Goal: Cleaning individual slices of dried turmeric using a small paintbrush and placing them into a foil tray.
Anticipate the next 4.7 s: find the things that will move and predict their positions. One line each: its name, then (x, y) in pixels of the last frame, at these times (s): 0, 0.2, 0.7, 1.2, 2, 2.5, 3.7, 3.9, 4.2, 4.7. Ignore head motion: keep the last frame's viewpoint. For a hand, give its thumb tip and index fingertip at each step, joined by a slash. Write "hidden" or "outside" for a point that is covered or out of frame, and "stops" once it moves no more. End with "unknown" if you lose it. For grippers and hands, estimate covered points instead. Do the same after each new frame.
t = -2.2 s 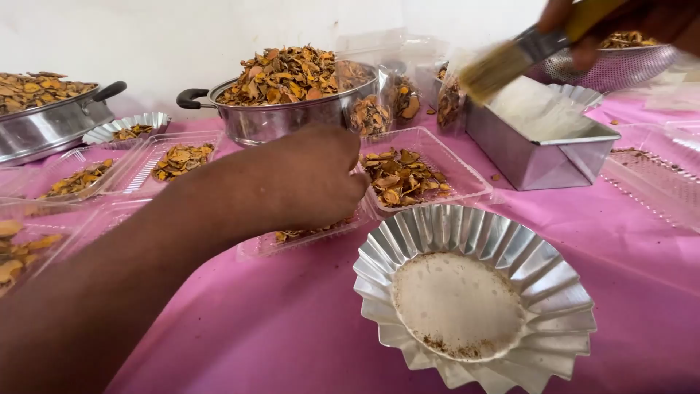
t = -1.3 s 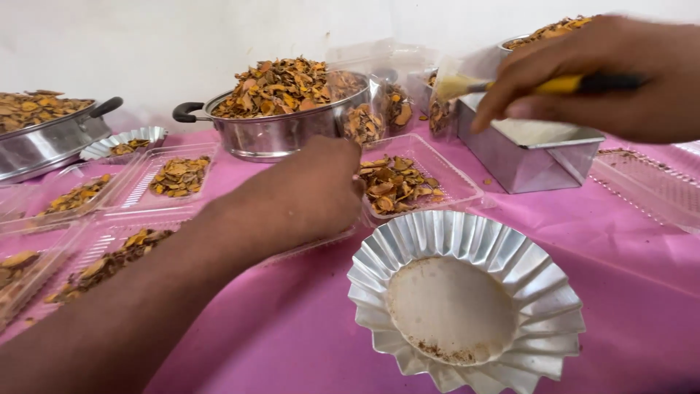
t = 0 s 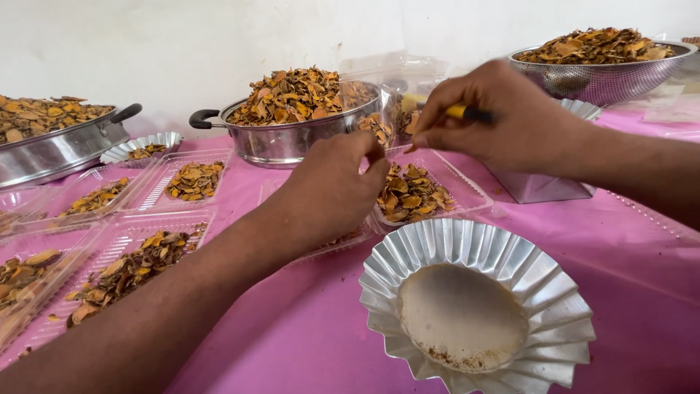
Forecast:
yellow-handled paintbrush: (451, 109) (458, 93) (538, 78) (538, 66) (479, 125) (575, 37) (507, 165) (495, 141) (481, 153) (487, 151)
broad orange turmeric slice: (398, 150) (402, 119) (404, 132) (418, 134) (422, 142) (406, 138) (509, 316) stops
left hand: (387, 159)/(382, 173) (400, 137)/(407, 154) (401, 141)/(361, 160) (396, 135)/(392, 149) (408, 148)/(397, 163) (405, 143)/(396, 149) (384, 186)/(386, 199) (395, 206)/(376, 221) (386, 205)/(379, 213) (431, 152)/(398, 179)
right hand: (417, 145)/(412, 145) (416, 123)/(422, 126) (528, 55)/(501, 81) (481, 81)/(464, 92) (431, 137)/(426, 155) (512, 49)/(494, 55) (473, 192)/(438, 200) (464, 157)/(439, 168) (456, 166)/(428, 172) (435, 166)/(427, 181)

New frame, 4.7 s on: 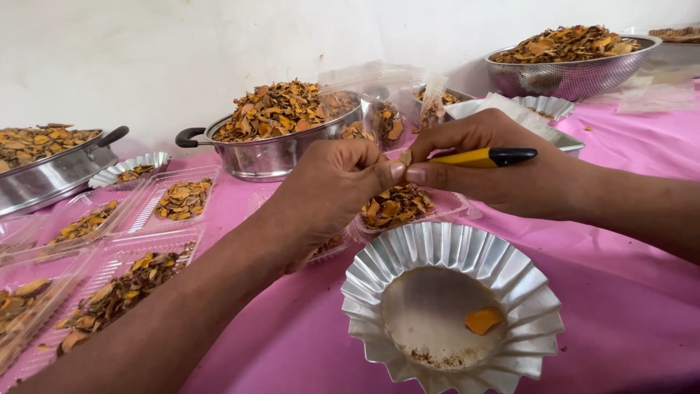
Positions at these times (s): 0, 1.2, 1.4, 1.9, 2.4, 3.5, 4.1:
yellow-handled paintbrush: (454, 160) (503, 121) (499, 108) (502, 89) (453, 136) (455, 140) (525, 55)
narrow curled turmeric slice: (405, 160) (368, 155) (372, 156) (375, 160) (394, 156) (408, 180) (386, 159)
left hand: (403, 163)/(372, 192) (362, 151)/(350, 154) (370, 158)/(353, 164) (378, 162)/(359, 171) (400, 164)/(373, 191) (410, 185)/(410, 196) (385, 175)/(358, 182)
right hand: (406, 177)/(401, 191) (461, 121)/(435, 139) (452, 116)/(428, 123) (439, 106)/(418, 124) (401, 161)/(408, 172) (409, 162)/(410, 180) (490, 67)/(451, 69)

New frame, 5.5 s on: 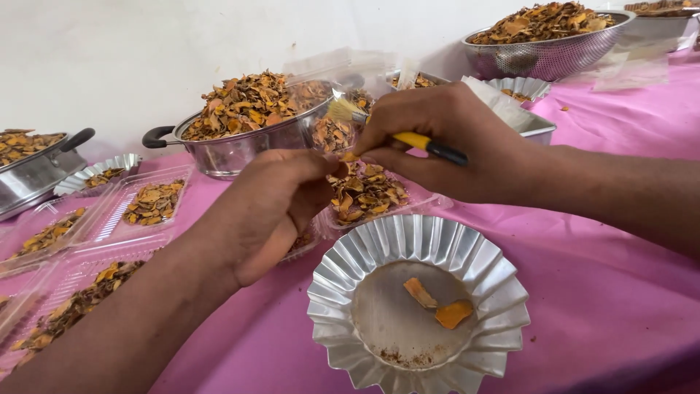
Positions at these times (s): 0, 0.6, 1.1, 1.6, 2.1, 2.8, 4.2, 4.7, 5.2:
yellow-handled paintbrush: (400, 135) (434, 126) (439, 90) (404, 133) (413, 116) (443, 104) (418, 139) (467, 118) (474, 82)
rounded orange turmeric slice: (347, 160) (330, 150) (351, 224) (340, 159) (354, 146) (340, 158) (354, 147) (341, 146) (353, 156)
left hand: (341, 163)/(342, 166) (320, 162)/(317, 153) (343, 217)/(354, 223) (336, 150)/(349, 155) (328, 146)/(331, 150) (324, 154)/(321, 153) (338, 146)/(346, 156) (335, 154)/(315, 171) (346, 171)/(348, 189)
right hand: (364, 159)/(357, 158) (393, 102)/(370, 129) (399, 81)/(377, 110) (358, 163)/(356, 159) (368, 153)/(373, 151) (385, 123)/(376, 132) (363, 145)/(375, 164) (398, 122)/(376, 116) (413, 103)/(391, 120)

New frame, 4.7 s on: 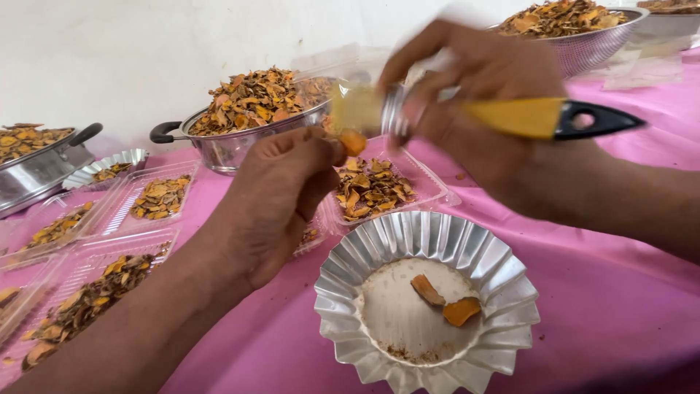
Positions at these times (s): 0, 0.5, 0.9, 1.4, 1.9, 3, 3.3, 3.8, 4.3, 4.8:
yellow-handled paintbrush: (481, 115) (488, 79) (400, 167) (408, 138) (413, 128) (475, 112) (417, 161) (444, 128) (511, 98) (420, 146)
rounded orange turmeric slice: (351, 142) (364, 153) (434, 289) stops
small turmeric slice: hidden hidden hidden hidden (356, 156) (348, 157) (359, 166) (359, 149) (349, 154) (445, 280)
left hand: (344, 151)/(325, 168) (355, 167)/(357, 186) (375, 201)/(373, 217) (352, 183)/(361, 192) (359, 159)/(356, 183) (344, 175)/(314, 189) (365, 168)/(350, 186) (359, 155)/(362, 170) (348, 158)/(314, 177) (403, 255)/(396, 258)
right hand: (410, 118)/(388, 112) (425, 100)/(402, 116) (379, 193)/(375, 209) (375, 171)/(371, 182) (357, 157)/(368, 170) (414, 130)/(399, 148) (366, 187)/(368, 171) (368, 157)/(382, 170) (406, 116)/(397, 107) (390, 157)/(378, 172)

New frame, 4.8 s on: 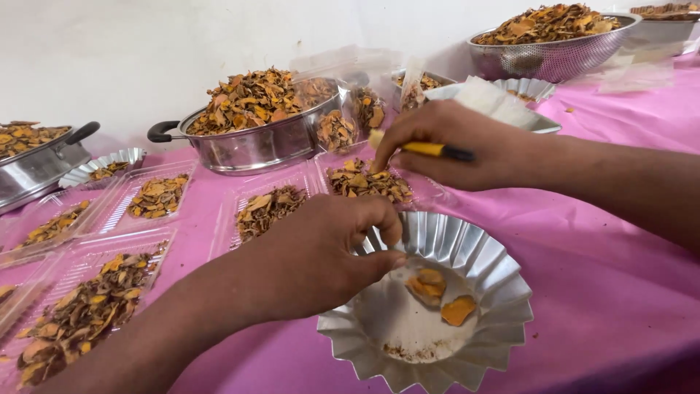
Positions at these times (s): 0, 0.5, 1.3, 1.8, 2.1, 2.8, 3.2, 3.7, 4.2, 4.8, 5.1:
yellow-handled paintbrush: (418, 147) (379, 176) (401, 154) (402, 157) (427, 126) (439, 154) (408, 169) (436, 151) (444, 152) (462, 139) (479, 121)
oval orange turmeric slice: hidden hidden (347, 157) (349, 154) (337, 155) (339, 160) (348, 165) (366, 162) (332, 153) (338, 146) (345, 150)
left hand: (401, 254)/(393, 258) (354, 199)/(357, 212) (346, 162)/(341, 162) (346, 169)/(347, 157) (341, 159)/(326, 155) (341, 164)/(332, 160) (345, 169)/(339, 156) (360, 169)/(362, 190) (343, 156)/(331, 169) (336, 154)/(319, 166) (348, 155)/(331, 163)
right hand: (388, 158)/(376, 173) (377, 207)/(368, 205) (358, 163)/(353, 156) (363, 167)/(354, 162) (385, 125)/(368, 83) (397, 179)/(394, 173) (361, 184)/(356, 163) (370, 169)/(381, 181) (376, 157)/(366, 134) (393, 159)/(375, 149) (405, 148)/(390, 155)

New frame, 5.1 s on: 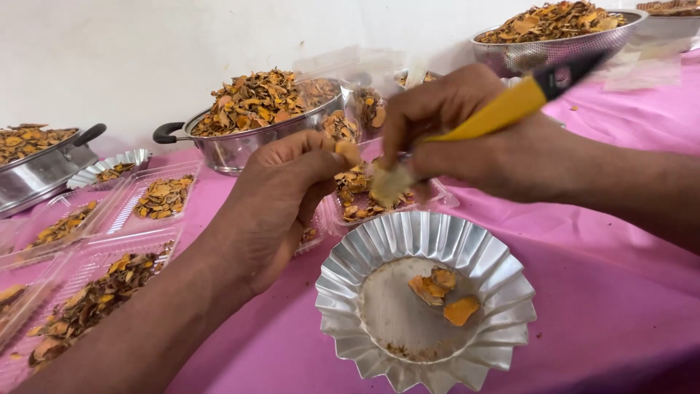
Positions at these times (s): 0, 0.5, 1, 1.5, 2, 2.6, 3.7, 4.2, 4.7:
yellow-handled paintbrush: (481, 123) (405, 161) (366, 167) (394, 131) (409, 97) (431, 87) (471, 91) (450, 91) (403, 159)
oval orange turmeric slice: (348, 152) (423, 266) stops
oblong orange turmeric slice: hidden hidden hidden (339, 135) (337, 146) (332, 144) (337, 152) (338, 162) (394, 311)
left hand: (351, 156)/(333, 165) (380, 223)/(382, 229) (319, 175)/(330, 188) (321, 145)/(327, 144) (324, 157)/(319, 156) (321, 157)/(304, 158) (320, 148)/(317, 165) (331, 154)/(328, 184) (385, 215)/(365, 236)
right hand: (407, 149)/(393, 157) (399, 177)/(380, 168) (386, 182)/(367, 179) (342, 143)/(346, 138) (372, 105)/(372, 119) (369, 107)/(375, 109) (360, 101)/(356, 109) (369, 109)/(367, 124) (410, 173)/(380, 174)

